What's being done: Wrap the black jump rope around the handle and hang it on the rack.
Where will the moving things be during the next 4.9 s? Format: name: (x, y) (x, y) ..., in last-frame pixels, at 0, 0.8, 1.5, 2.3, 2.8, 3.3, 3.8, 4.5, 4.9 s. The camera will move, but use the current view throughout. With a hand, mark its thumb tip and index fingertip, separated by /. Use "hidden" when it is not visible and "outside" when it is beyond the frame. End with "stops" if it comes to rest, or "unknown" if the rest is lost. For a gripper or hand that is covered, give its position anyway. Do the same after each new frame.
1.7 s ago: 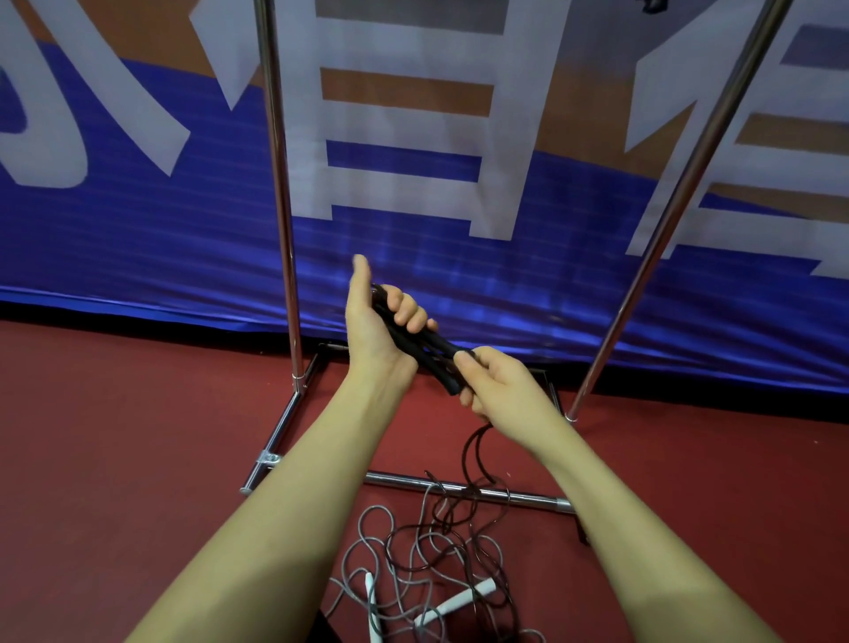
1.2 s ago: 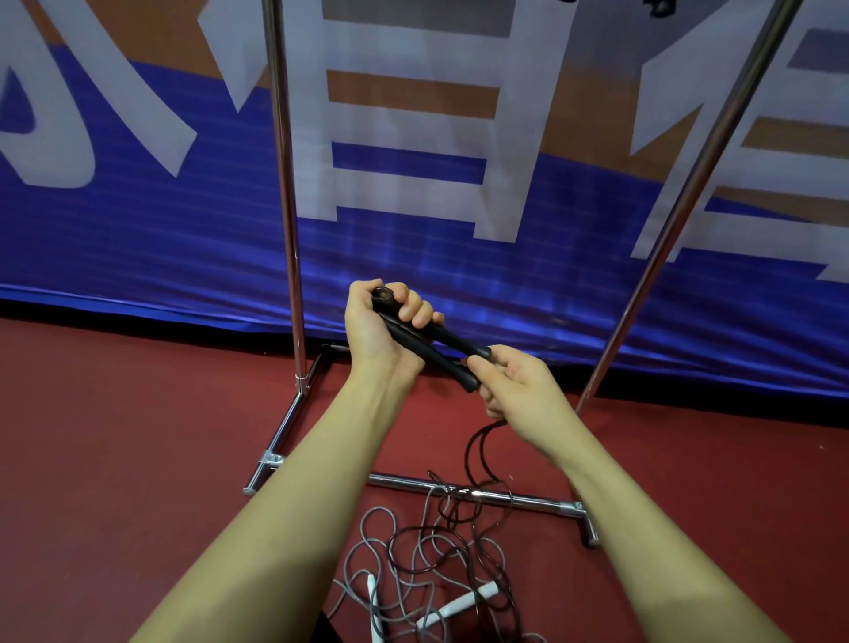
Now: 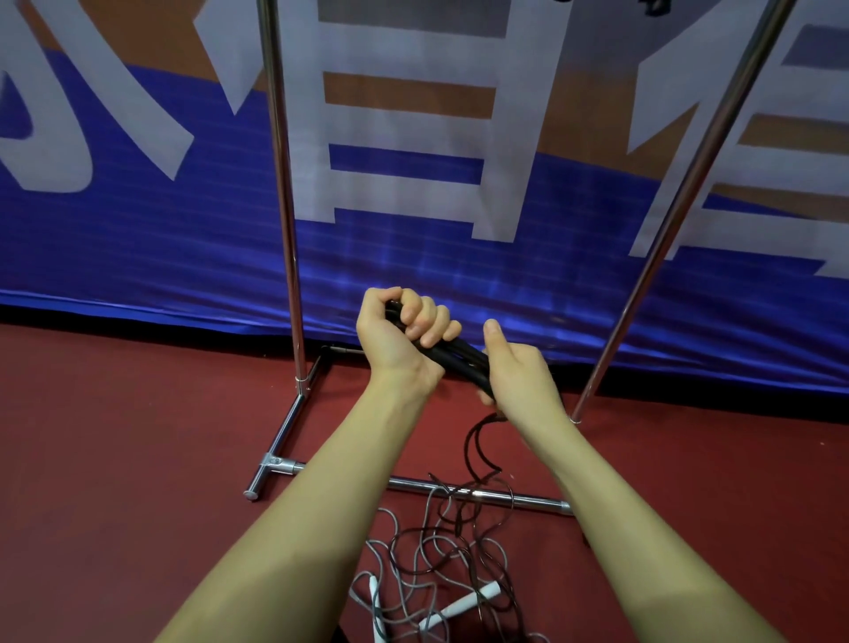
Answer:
black jump rope: (442, 349) (457, 364) (452, 378) (443, 371) (409, 343) (458, 393) (437, 342) (414, 349) (445, 393)
left hand: (410, 293)/(406, 324) (454, 323)/(434, 353) (435, 332)/(408, 377) (425, 324)/(396, 367) (375, 308)/(367, 341) (454, 343)/(420, 379) (402, 291)/(387, 352) (378, 309)/(363, 336) (436, 336)/(400, 376)
right hand: (490, 317)/(487, 379) (510, 326)/(515, 380) (482, 335)/(506, 382) (497, 356)/(493, 365) (480, 367)/(487, 391) (506, 336)/(514, 365) (490, 334)/(476, 364) (461, 365)/(462, 397) (501, 329)/(503, 363)

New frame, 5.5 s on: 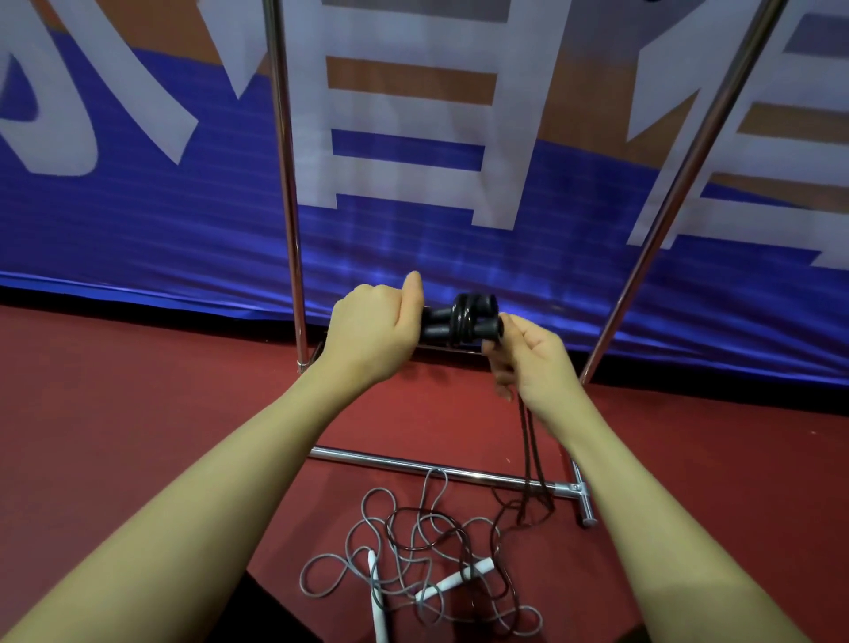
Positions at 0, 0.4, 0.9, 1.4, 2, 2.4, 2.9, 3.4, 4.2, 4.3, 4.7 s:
black jump rope: (442, 325) (426, 308) (424, 352) (456, 391) (444, 305) (435, 325) (441, 374) (464, 387) (427, 320) (424, 328) (434, 369)
left hand: (414, 270)/(390, 325) (389, 274)/(387, 313) (402, 311)/(380, 337) (453, 344)/(416, 369) (409, 282)/(401, 317) (393, 292)/(382, 319) (431, 328)/(405, 353) (448, 330)/(409, 366) (380, 307)/(386, 327) (377, 306)/(384, 328) (415, 326)/(396, 344)
right hand: (494, 312)/(481, 346) (458, 334)/(448, 370) (438, 376)/(443, 400) (474, 344)/(490, 359) (473, 320)/(450, 344) (445, 356)/(428, 382) (458, 333)/(478, 371) (472, 336)/(490, 361) (442, 355)/(423, 379) (435, 360)/(420, 389) (445, 362)/(449, 394)

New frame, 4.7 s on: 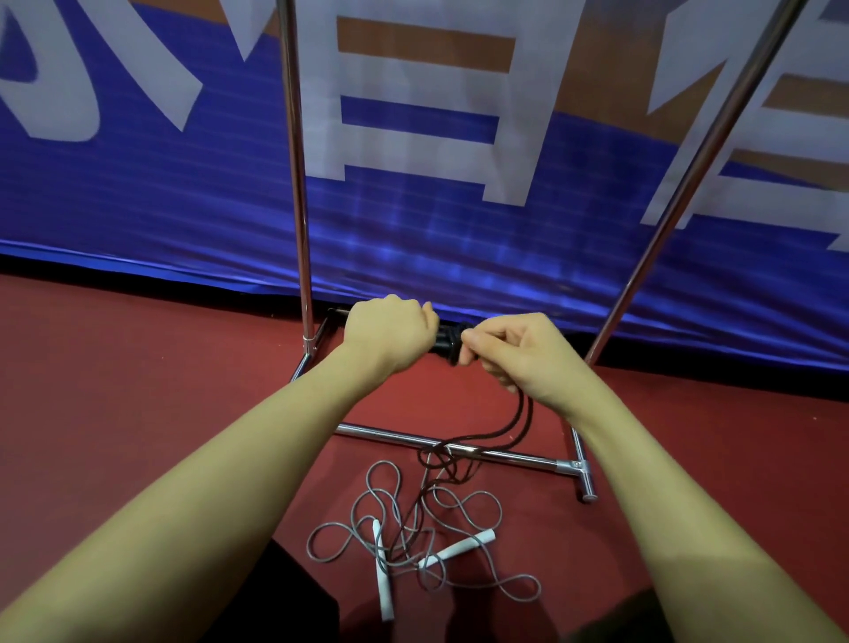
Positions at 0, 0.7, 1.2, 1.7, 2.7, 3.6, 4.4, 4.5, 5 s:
black jump rope: (446, 341) (489, 389) (437, 271) (435, 300) (483, 372) (426, 291) (464, 368) (466, 374) (423, 280)
left hand: (426, 298)/(407, 317) (471, 323)/(445, 351) (391, 270)/(394, 282) (387, 271)/(379, 281) (468, 304)/(448, 347) (365, 280)/(357, 253) (452, 308)/(420, 346) (460, 310)/(428, 342) (407, 286)/(401, 283)
right hand: (458, 333)/(463, 364) (489, 317)/(513, 343) (457, 327)/(436, 342) (434, 347)/(431, 369) (487, 314)/(497, 340) (426, 360)/(430, 382) (472, 336)/(480, 337) (479, 334)/(482, 331) (470, 321)/(449, 324)

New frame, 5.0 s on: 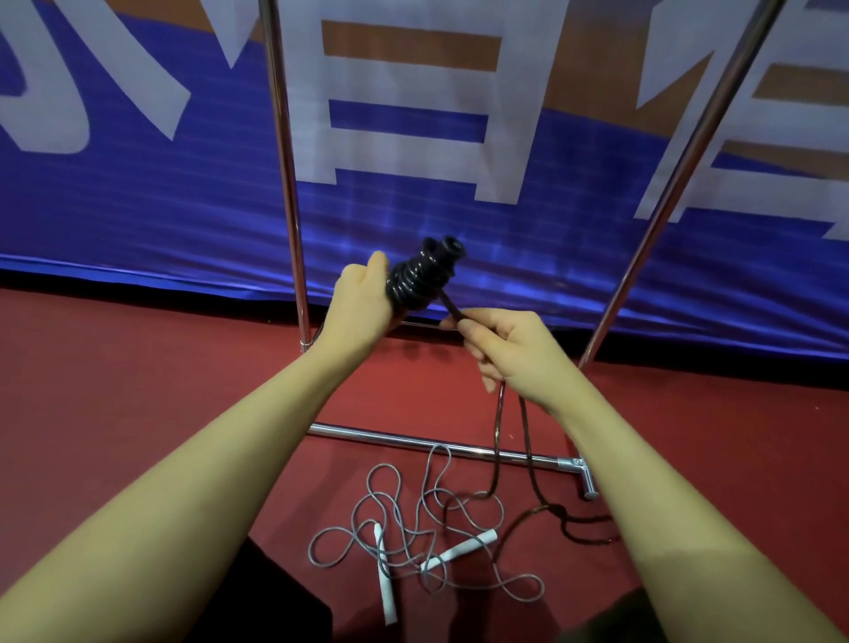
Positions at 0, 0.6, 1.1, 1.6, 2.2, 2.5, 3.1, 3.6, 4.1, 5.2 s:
black jump rope: (413, 282) (423, 304) (441, 345) (467, 367) (434, 274) (428, 285) (430, 341) (453, 365) (445, 339) (466, 283)
left hand: (397, 289)/(390, 287) (370, 267)/(368, 265) (423, 298)/(400, 320) (461, 287)/(435, 319) (386, 234)/(408, 282) (371, 255)/(385, 286) (407, 285)/(400, 275) (439, 298)/(438, 293) (423, 262)/(421, 249) (464, 297)/(456, 244)
right hand: (461, 323)/(440, 326) (408, 361)/(406, 377) (451, 328)/(451, 342) (472, 319)/(483, 320) (467, 312)/(446, 338) (427, 343)/(416, 368) (433, 347)/(435, 360) (450, 341)/(466, 342) (443, 330)/(443, 326) (481, 308)/(472, 277)

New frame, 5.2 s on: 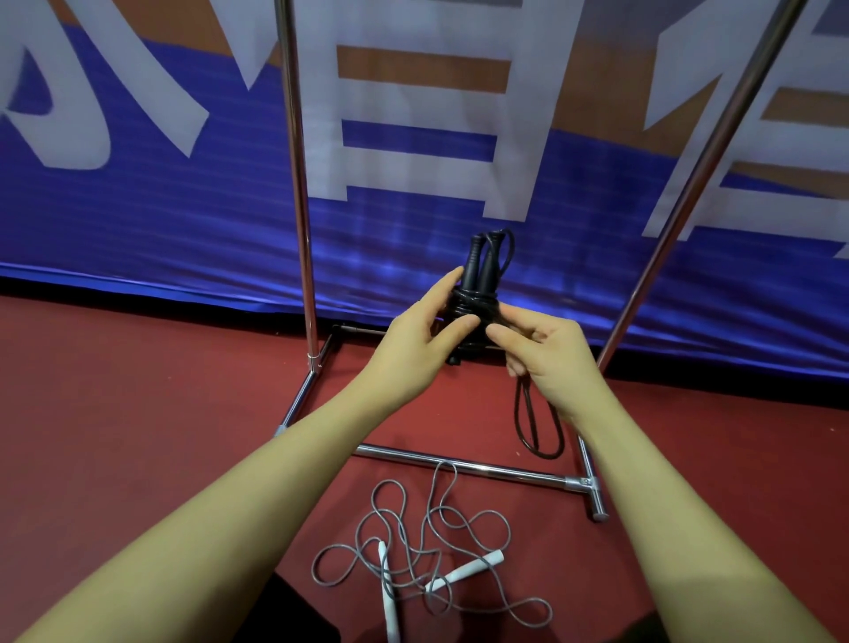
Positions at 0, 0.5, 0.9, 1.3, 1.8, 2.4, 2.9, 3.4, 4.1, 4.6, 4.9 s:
black jump rope: (475, 302) (473, 306) (467, 303) (469, 295) (469, 309) (465, 316) (465, 321) (455, 333) (453, 343) (467, 332) (470, 336)
left hand: (472, 316)/(465, 264) (469, 322)/(466, 283) (456, 316)/(454, 273) (470, 304)/(466, 274) (481, 272)/(473, 319) (466, 288)/(462, 315) (460, 279)/(451, 334) (459, 273)/(481, 324) (469, 282)/(469, 338) (484, 288)/(459, 314) (499, 289)/(502, 337)
right hand: (490, 327)/(481, 296) (494, 321)/(477, 298) (493, 320)/(475, 306) (495, 319)/(487, 314) (487, 323)/(486, 298) (478, 335)/(478, 290) (472, 338)/(505, 269) (470, 339)/(496, 269) (469, 342)/(480, 283) (489, 320)/(502, 270) (492, 324)/(488, 283)

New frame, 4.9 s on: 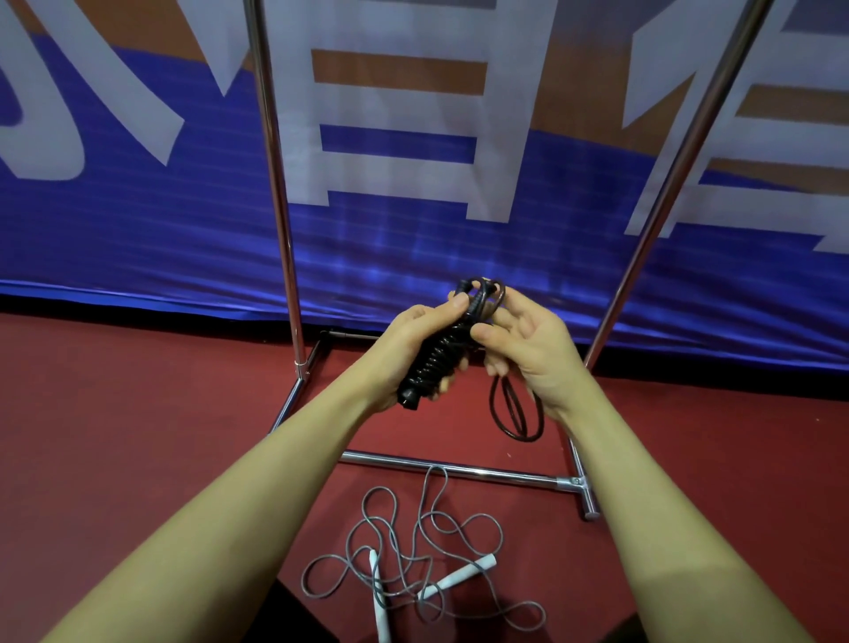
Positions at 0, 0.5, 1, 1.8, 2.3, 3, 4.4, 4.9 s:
black jump rope: (448, 342) (463, 324) (466, 313) (470, 318) (461, 313) (470, 309) (470, 292) (475, 301)
left hand: (475, 294)/(482, 342) (474, 346)/(455, 328) (474, 303)/(466, 299) (470, 308)/(459, 333) (455, 279)/(453, 344) (479, 331)/(471, 324) (476, 307)/(450, 279) (503, 305)/(460, 308)
right hand: (470, 330)/(465, 287) (487, 311)/(489, 295) (487, 311)/(488, 290) (492, 310)/(501, 288) (480, 317)/(482, 282) (491, 310)/(490, 277) (489, 303)/(483, 273) (500, 310)/(489, 281)

